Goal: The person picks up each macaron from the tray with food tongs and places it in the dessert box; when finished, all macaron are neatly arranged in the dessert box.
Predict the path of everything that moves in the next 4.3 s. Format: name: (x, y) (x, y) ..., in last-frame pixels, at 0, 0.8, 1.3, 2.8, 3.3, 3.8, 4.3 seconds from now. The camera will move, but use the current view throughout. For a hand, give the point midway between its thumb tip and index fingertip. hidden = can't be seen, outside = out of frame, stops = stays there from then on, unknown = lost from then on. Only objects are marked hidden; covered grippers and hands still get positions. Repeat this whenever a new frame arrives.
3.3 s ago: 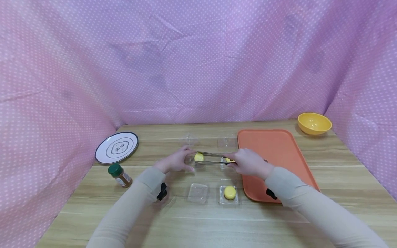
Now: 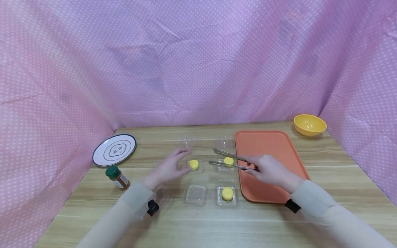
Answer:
metal food tongs: (246, 164) (261, 169) (272, 172) (331, 188) (335, 192) stops
left hand: (190, 162) (195, 187) (193, 193) stops
right hand: (242, 167) (255, 172) (264, 173) (332, 193) (336, 196) (334, 200) (332, 198)

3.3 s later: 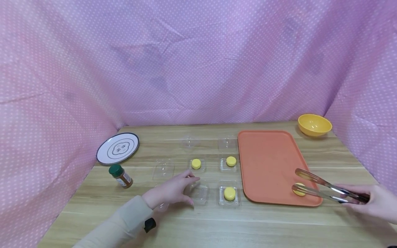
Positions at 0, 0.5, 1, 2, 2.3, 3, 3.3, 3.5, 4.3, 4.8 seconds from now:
metal food tongs: (340, 194) (339, 197) (338, 196) (334, 193) (327, 190) (310, 184) (300, 181) (295, 180) (271, 178) (255, 181)
yellow macaron: (300, 189) (300, 189) (300, 189) (295, 182) (289, 181) (273, 174) (264, 172) (258, 172) (234, 174) (219, 182)
right hand: (341, 198) (339, 202) (336, 200) (332, 197) (326, 195) (309, 186) (298, 184) (292, 183) (268, 180) (250, 183)

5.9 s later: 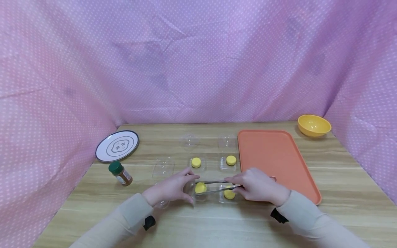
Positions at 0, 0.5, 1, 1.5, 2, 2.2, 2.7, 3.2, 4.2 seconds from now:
metal food tongs: (234, 184) (232, 183) (231, 183) (233, 183) (236, 183) (240, 181) (257, 174) (285, 161) (326, 167)
right hand: (228, 188) (226, 187) (224, 187) (227, 186) (230, 186) (233, 184) (248, 176) (277, 159) (321, 160)

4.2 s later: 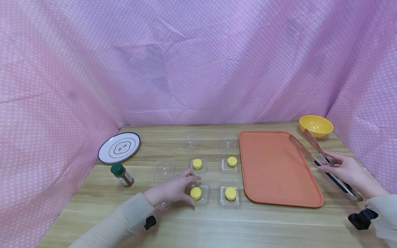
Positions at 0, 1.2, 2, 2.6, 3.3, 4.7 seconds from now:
metal food tongs: (327, 167) (333, 173) stops
left hand: (197, 194) (197, 194) (197, 194) (197, 193) (191, 185) (167, 203)
right hand: (322, 161) (333, 168) (334, 169) (333, 163) (292, 165) (248, 175)

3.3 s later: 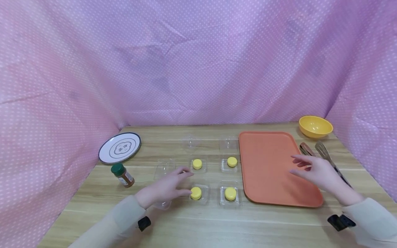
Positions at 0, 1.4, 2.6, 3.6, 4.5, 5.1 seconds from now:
clear plastic dessert box lid: (163, 201) (163, 201) (162, 194) (170, 173) (199, 165) (214, 166)
left hand: (191, 185) (167, 203) (163, 195) (175, 169) (198, 159) (208, 160)
right hand: (292, 165) (248, 175) (236, 181) (228, 177) (216, 172) (218, 172)

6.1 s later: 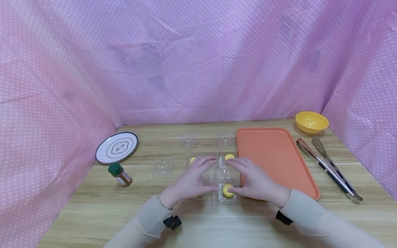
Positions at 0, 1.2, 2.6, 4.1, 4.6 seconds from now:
clear plastic dessert box lid: (222, 174) (229, 187) stops
left hand: (218, 176) (222, 189) (222, 193) (221, 193) (218, 188)
right hand: (226, 178) (231, 190) stops

